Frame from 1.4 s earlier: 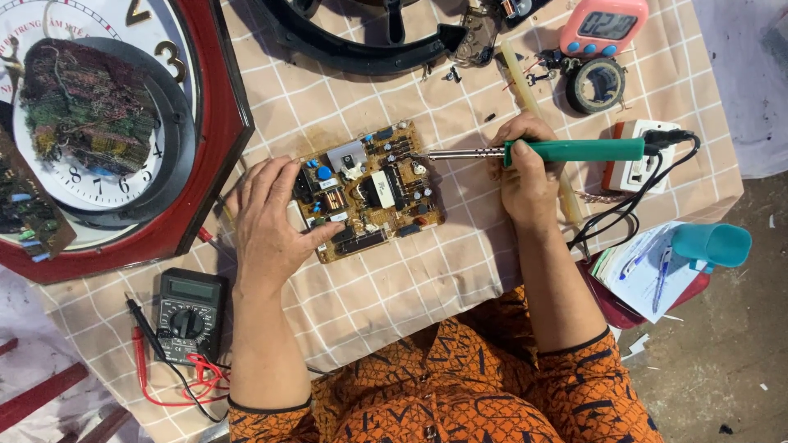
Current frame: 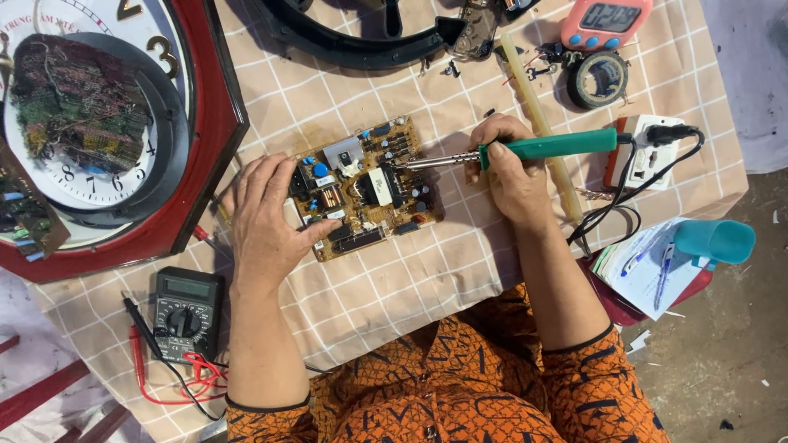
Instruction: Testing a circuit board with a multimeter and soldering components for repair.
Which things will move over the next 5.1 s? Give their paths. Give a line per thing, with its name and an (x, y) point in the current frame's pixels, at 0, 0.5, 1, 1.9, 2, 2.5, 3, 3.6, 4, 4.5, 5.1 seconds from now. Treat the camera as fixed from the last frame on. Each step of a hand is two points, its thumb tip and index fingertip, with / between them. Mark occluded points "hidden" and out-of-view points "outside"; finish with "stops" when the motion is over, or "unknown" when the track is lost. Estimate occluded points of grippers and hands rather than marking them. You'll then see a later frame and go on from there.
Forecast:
green-handled soldering iron: (515, 150) (514, 150) (523, 147) (517, 148) (518, 149) (518, 151) (559, 150) (545, 152) (530, 157) (531, 176) (522, 179)
tan power supply circuit board: (366, 190) (366, 189) (364, 189) (364, 189) (365, 189) (366, 188) (365, 188) (366, 187) (355, 187) (347, 190) (348, 188)
left hand: (344, 222)/(294, 161) (342, 222)/(293, 162) (344, 223)/(294, 160) (344, 221)/(294, 160) (344, 222)/(293, 159) (345, 222)/(294, 159) (344, 221)/(294, 160) (345, 221)/(296, 160) (331, 219)/(283, 165) (323, 220)/(277, 165) (323, 219)/(278, 163)
right hand: (497, 145)/(483, 143) (495, 145)/(481, 145) (511, 136)/(496, 139) (501, 142)/(487, 143) (500, 142)/(487, 143) (499, 144)/(486, 146) (550, 136)/(536, 141) (533, 137)/(521, 144) (512, 144)/(504, 151) (523, 161)/(510, 160) (514, 164)/(501, 166)

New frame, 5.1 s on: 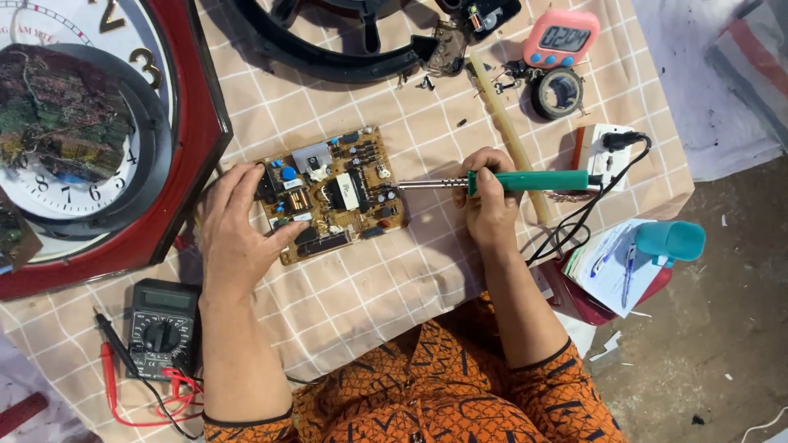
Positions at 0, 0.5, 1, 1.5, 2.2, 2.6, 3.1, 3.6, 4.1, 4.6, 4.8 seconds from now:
green-handled soldering iron: (495, 182) (503, 180) (514, 186) (495, 236) (472, 262) (470, 262) (480, 282) (466, 290) (479, 272) (483, 267) (486, 265)
left hand: (307, 224)/(262, 171) (308, 223)/(262, 170) (306, 222)/(261, 169) (308, 225)/(259, 169) (305, 224)/(258, 168) (305, 222)/(258, 169) (296, 231)/(245, 169) (278, 221)/(230, 172) (258, 210)/(240, 173) (263, 210)/(243, 185) (260, 211)/(245, 190)
right hand: (488, 168)/(476, 171) (498, 166)/(484, 167) (507, 174)/(501, 177) (470, 229)/(466, 223) (461, 260)/(460, 247) (458, 260)/(458, 249) (470, 283)/(471, 271) (455, 288)/(456, 277) (470, 275)/(466, 262) (477, 267)/(474, 259) (483, 265)/(479, 256)

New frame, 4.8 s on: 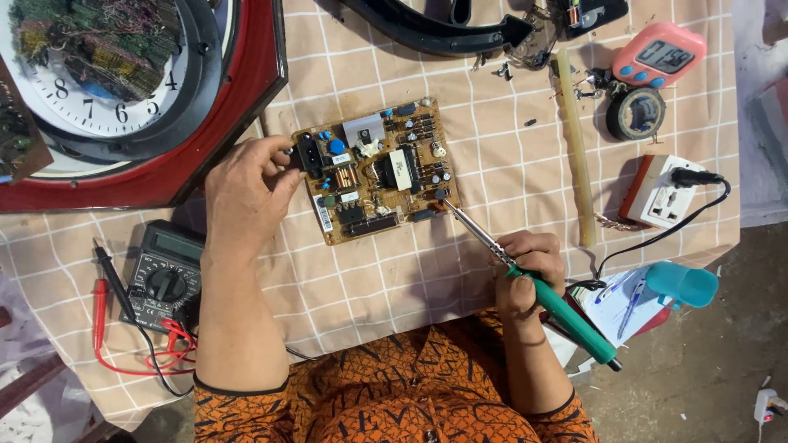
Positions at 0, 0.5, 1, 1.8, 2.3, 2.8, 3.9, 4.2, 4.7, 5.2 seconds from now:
green-handled soldering iron: (529, 281) (499, 294) (487, 277) (484, 278) (487, 273) (508, 261) (446, 272) (444, 270) (449, 265) (447, 241)
right hand: (530, 281)/(522, 269) (482, 296)/(488, 278) (474, 275)/(474, 264) (475, 273)/(474, 264) (478, 268)/(476, 260) (501, 257)/(499, 255) (433, 269)/(432, 256) (433, 272)/(431, 257) (440, 264)/(437, 254) (445, 250)/(443, 230)

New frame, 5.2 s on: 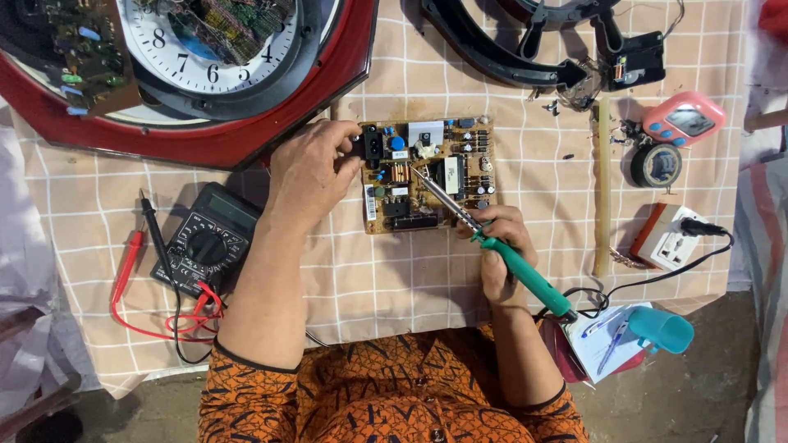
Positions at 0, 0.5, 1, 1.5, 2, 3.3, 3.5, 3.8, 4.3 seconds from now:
green-handled soldering iron: (495, 245) (489, 246) (481, 253) (499, 241) (525, 185) (505, 207) (495, 210) (503, 204) (466, 227)
right hand: (495, 252)/(489, 235) (482, 248)/(479, 237) (472, 253)/(469, 243) (493, 246)/(490, 236) (529, 175)/(517, 171) (488, 207)/(482, 199) (482, 208)/(478, 201) (492, 200)/(488, 193) (448, 225)/(450, 217)

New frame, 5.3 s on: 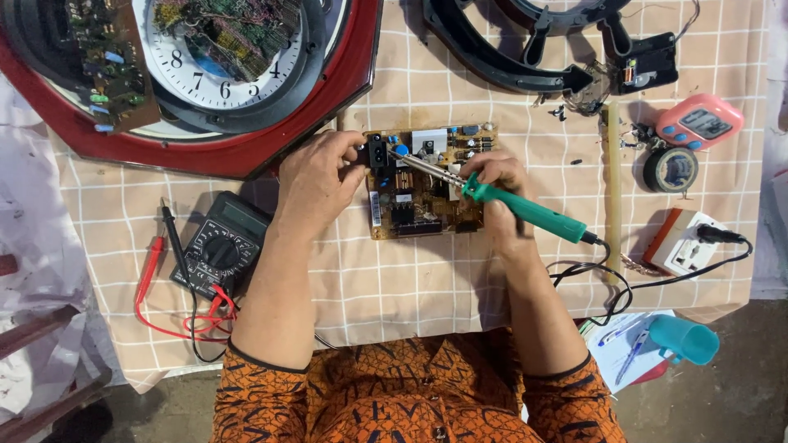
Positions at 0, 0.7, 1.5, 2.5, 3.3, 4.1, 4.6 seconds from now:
green-handled soldering iron: (492, 196) (475, 230) (460, 244) (495, 235) (586, 185) stops
clear-handled tester screwdriver: hidden hidden hidden hidden hidden (326, 190) (335, 139)
left hand: (362, 172)/(363, 144) (362, 172)/(363, 145) (363, 174)/(364, 145) (361, 148)/(367, 142) (357, 155)/(363, 135) (330, 200)/(327, 186) (343, 139)/(338, 128)
right hand: (495, 204)/(486, 185) (469, 237)/(461, 223) (448, 243)/(439, 232) (477, 229)/(474, 221) (598, 219)/(583, 190) (544, 236)/(539, 209) (530, 208)/(523, 195)

